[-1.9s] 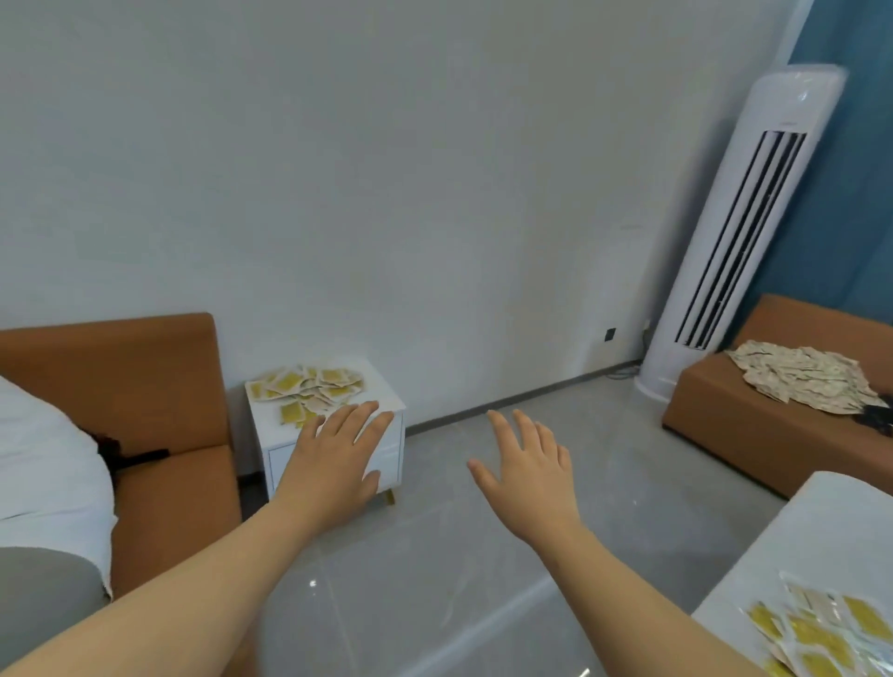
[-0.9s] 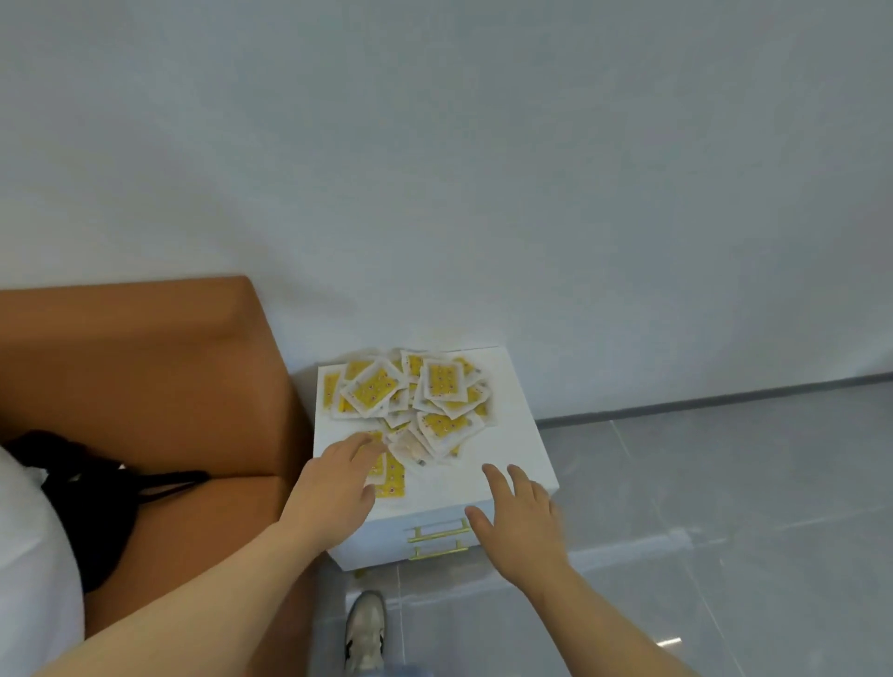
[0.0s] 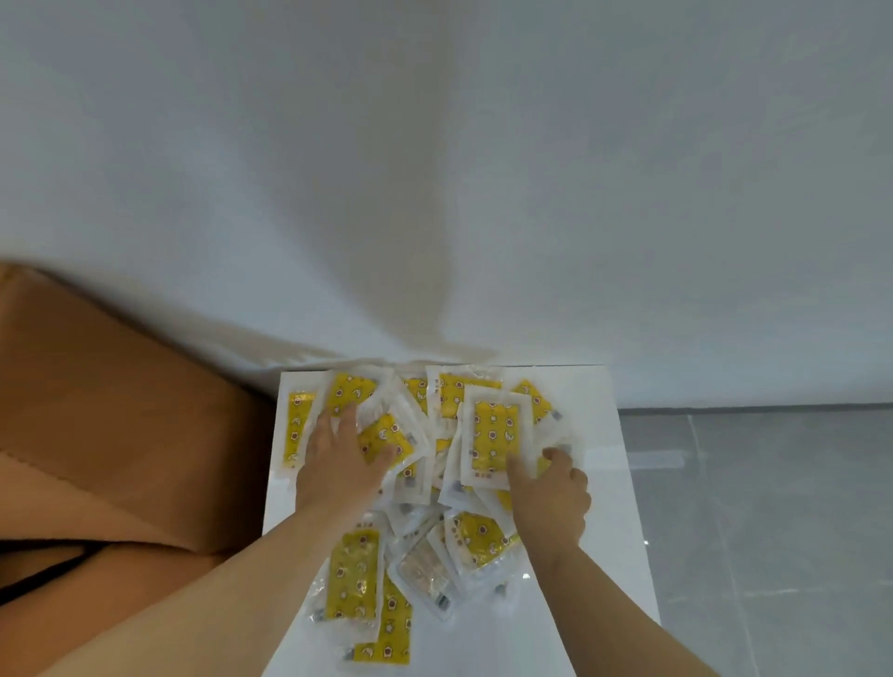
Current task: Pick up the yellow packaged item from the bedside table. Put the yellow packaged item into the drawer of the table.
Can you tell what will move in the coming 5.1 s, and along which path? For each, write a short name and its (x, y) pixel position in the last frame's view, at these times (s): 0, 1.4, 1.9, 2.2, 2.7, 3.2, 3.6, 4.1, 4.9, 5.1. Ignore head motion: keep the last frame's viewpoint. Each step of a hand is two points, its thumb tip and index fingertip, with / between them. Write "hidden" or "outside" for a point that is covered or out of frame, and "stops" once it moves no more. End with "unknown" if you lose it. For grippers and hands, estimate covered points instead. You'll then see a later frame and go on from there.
bunch of yellow packets: (494, 436) (493, 472) (506, 467) (519, 470) (503, 488) (498, 510) (516, 562) hidden hidden hidden
left hand: (393, 439)/(350, 394) (402, 507)/(353, 423) (379, 446)/(371, 439) (363, 419)/(333, 433) (373, 425)/(342, 416) (353, 426)/(331, 423) (450, 515)/(424, 471) unknown
right hand: (515, 452)/(547, 447) (484, 491)/(554, 449) (495, 482)/(513, 468) (511, 467)/(523, 450) (503, 491)/(510, 467) (502, 515)/(506, 503) (593, 630)/(591, 594) unknown

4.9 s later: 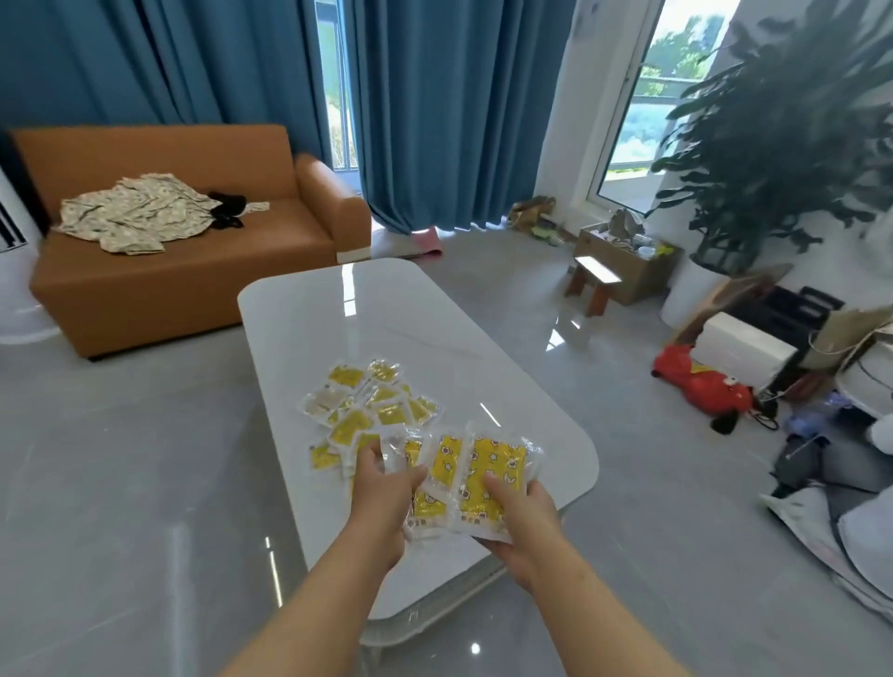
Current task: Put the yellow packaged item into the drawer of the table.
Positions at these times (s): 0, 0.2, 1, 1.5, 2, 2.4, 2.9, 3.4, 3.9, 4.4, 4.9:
bunch of yellow packets: (460, 483) (505, 405) (629, 285) (564, 224) (486, 228) (486, 270) (476, 314) (472, 328) (476, 325) (490, 320) (488, 327)
white coffee table drawer: hidden hidden hidden hidden hidden (484, 329) (484, 329) (484, 329) (480, 356) (487, 375) (487, 375)
left hand: (423, 466)/(396, 434) (472, 393)/(449, 373) (611, 283)/(596, 277) (559, 218)/(544, 219) (482, 228)/(472, 235) (485, 268)/(483, 277) (476, 312)/(476, 319) (474, 326)/(476, 332) (477, 325)/(480, 330) (488, 322)/(489, 322) (487, 328)/(482, 335)
right hand: (482, 479)/(485, 466) (523, 400)/(524, 393) (639, 280)/(634, 279) (566, 222)/(565, 221) (486, 223)/(481, 224) (471, 260)/(471, 264) (460, 316)/(454, 321) (472, 333)/(467, 339) (492, 342)/(485, 350) (470, 301)/(471, 310) (483, 319)/(478, 325)

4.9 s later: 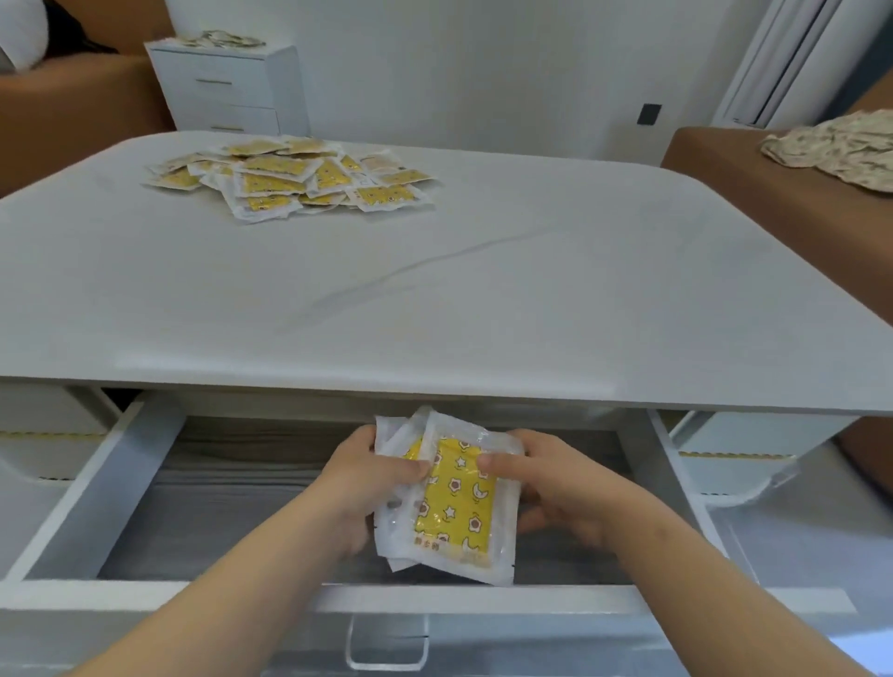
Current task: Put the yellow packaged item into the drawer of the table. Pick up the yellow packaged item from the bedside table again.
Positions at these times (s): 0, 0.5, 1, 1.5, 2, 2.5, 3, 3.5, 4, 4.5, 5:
bunch of yellow packets: (449, 496) (559, 497) (548, 562) (560, 561) (556, 559) (555, 561) (575, 561) (575, 569) (571, 580) (590, 567) (564, 544)
left hand: (435, 471)/(418, 444) (544, 458)/(549, 453) (536, 518)/(520, 514) (527, 513)/(526, 511) (509, 517)/(503, 464) (494, 508)/(501, 514) (524, 520)/(529, 506) (538, 512)/(539, 490) (533, 524)/(543, 493) (536, 488)/(542, 459) (565, 28)/(563, 57)
right hand: (473, 462)/(472, 457) (593, 459)/(588, 459) (624, 509)/(611, 508) (557, 564)/(534, 470) (574, 508)/(559, 495) (599, 521)/(575, 488) (589, 514)/(561, 485) (595, 517)/(563, 478) (576, 559)/(552, 495) (586, 520)/(580, 473) (749, 113)/(689, 155)

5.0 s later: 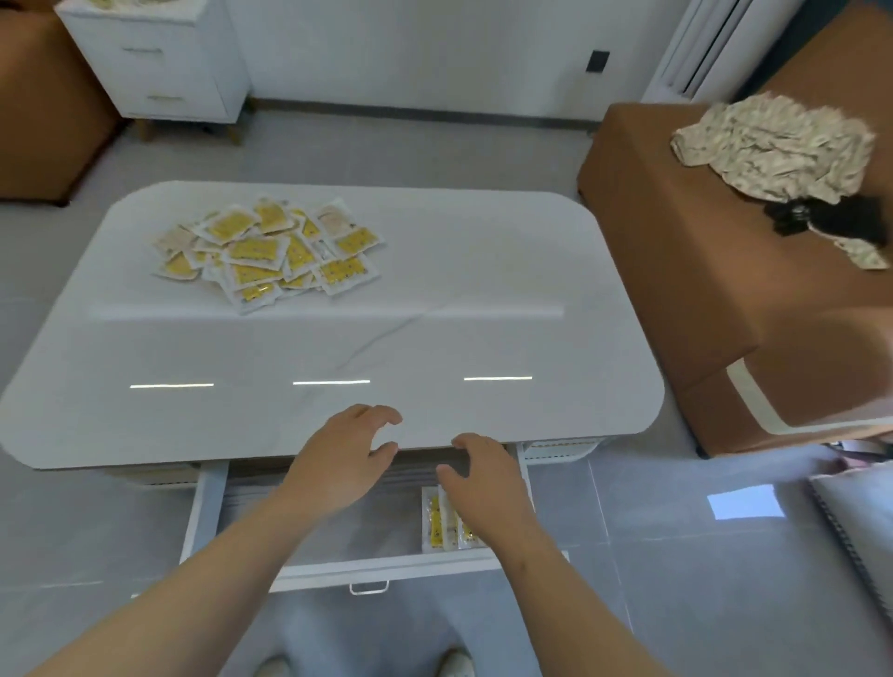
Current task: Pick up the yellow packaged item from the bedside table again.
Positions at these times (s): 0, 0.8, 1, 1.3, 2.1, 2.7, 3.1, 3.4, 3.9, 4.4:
left hand: (393, 431)/(402, 405) outside outside outside outside outside outside outside outside outside
right hand: (442, 461)/(449, 431) outside/(56, 320) outside outside outside outside outside outside outside outside

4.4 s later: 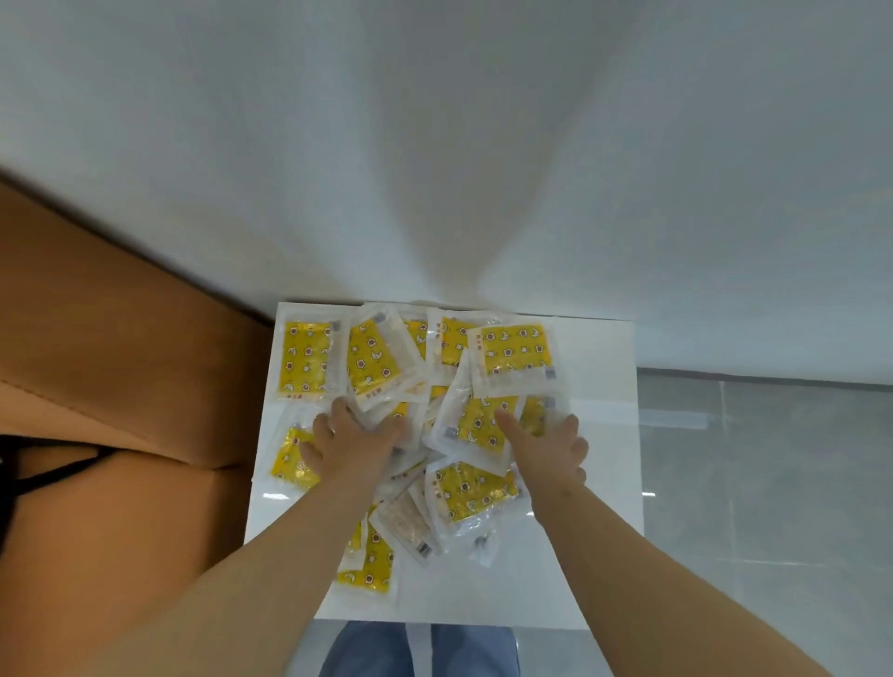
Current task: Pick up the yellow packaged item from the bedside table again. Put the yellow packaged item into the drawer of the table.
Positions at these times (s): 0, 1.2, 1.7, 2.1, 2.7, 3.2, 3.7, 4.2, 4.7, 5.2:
small stack of yellow packets: (402, 426) (468, 490) (418, 458) (458, 481) (458, 463) (465, 397) hidden hidden hidden hidden
small stack of yellow packets: (487, 422) (590, 445) (557, 471) (549, 492) (562, 486) (685, 440) hidden hidden hidden hidden
left hand: (400, 414)/(342, 396) (463, 502)/(447, 435) (417, 464)/(401, 452) (445, 492)/(425, 475) (451, 471)/(437, 460) (473, 401)/(468, 362) unknown
right hand: (496, 408)/(565, 415) (587, 450)/(609, 436) (549, 482)/(558, 482) (542, 505)/(561, 491) (560, 494)/(571, 488) (686, 439)/(676, 422) unknown

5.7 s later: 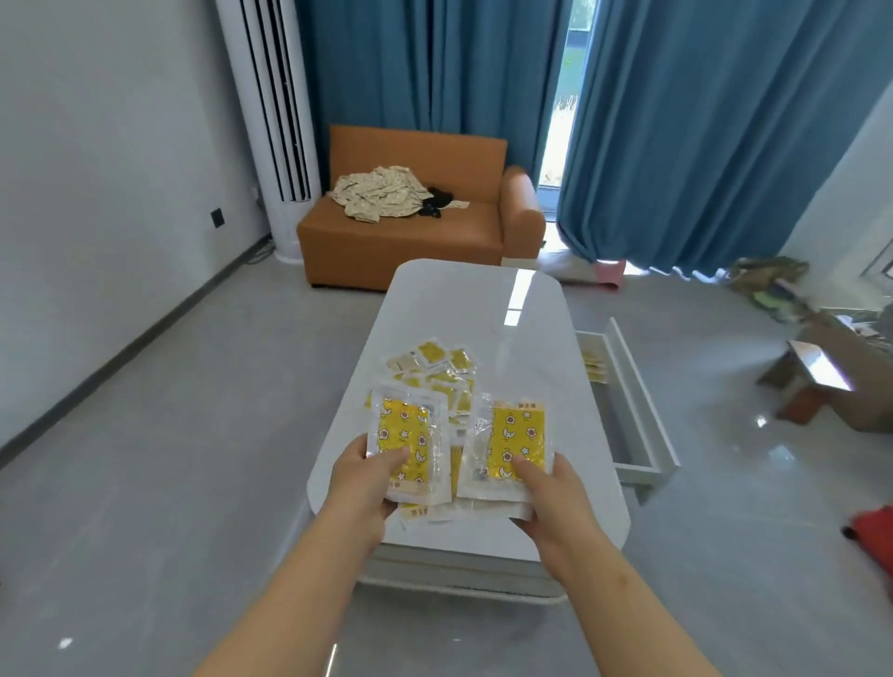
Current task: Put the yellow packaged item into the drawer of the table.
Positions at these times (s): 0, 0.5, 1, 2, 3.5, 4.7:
small stack of yellow packets: (409, 448) (661, 388) (702, 316) (672, 311) (594, 388) (600, 377)
small stack of yellow packets: (507, 451) (725, 392) (752, 320) (695, 286) (578, 358) (577, 343)
left hand: (408, 451)/(405, 433) (659, 391)/(655, 376) (700, 316)/(695, 308) (674, 313)/(666, 309) (595, 384)/(570, 385) (601, 377)/(589, 378)
right hand: (510, 456)/(509, 445) (730, 398)/(724, 390) (755, 322)/(751, 319) (699, 289)/(693, 287) (583, 360)/(574, 358) (579, 341)/(574, 337)

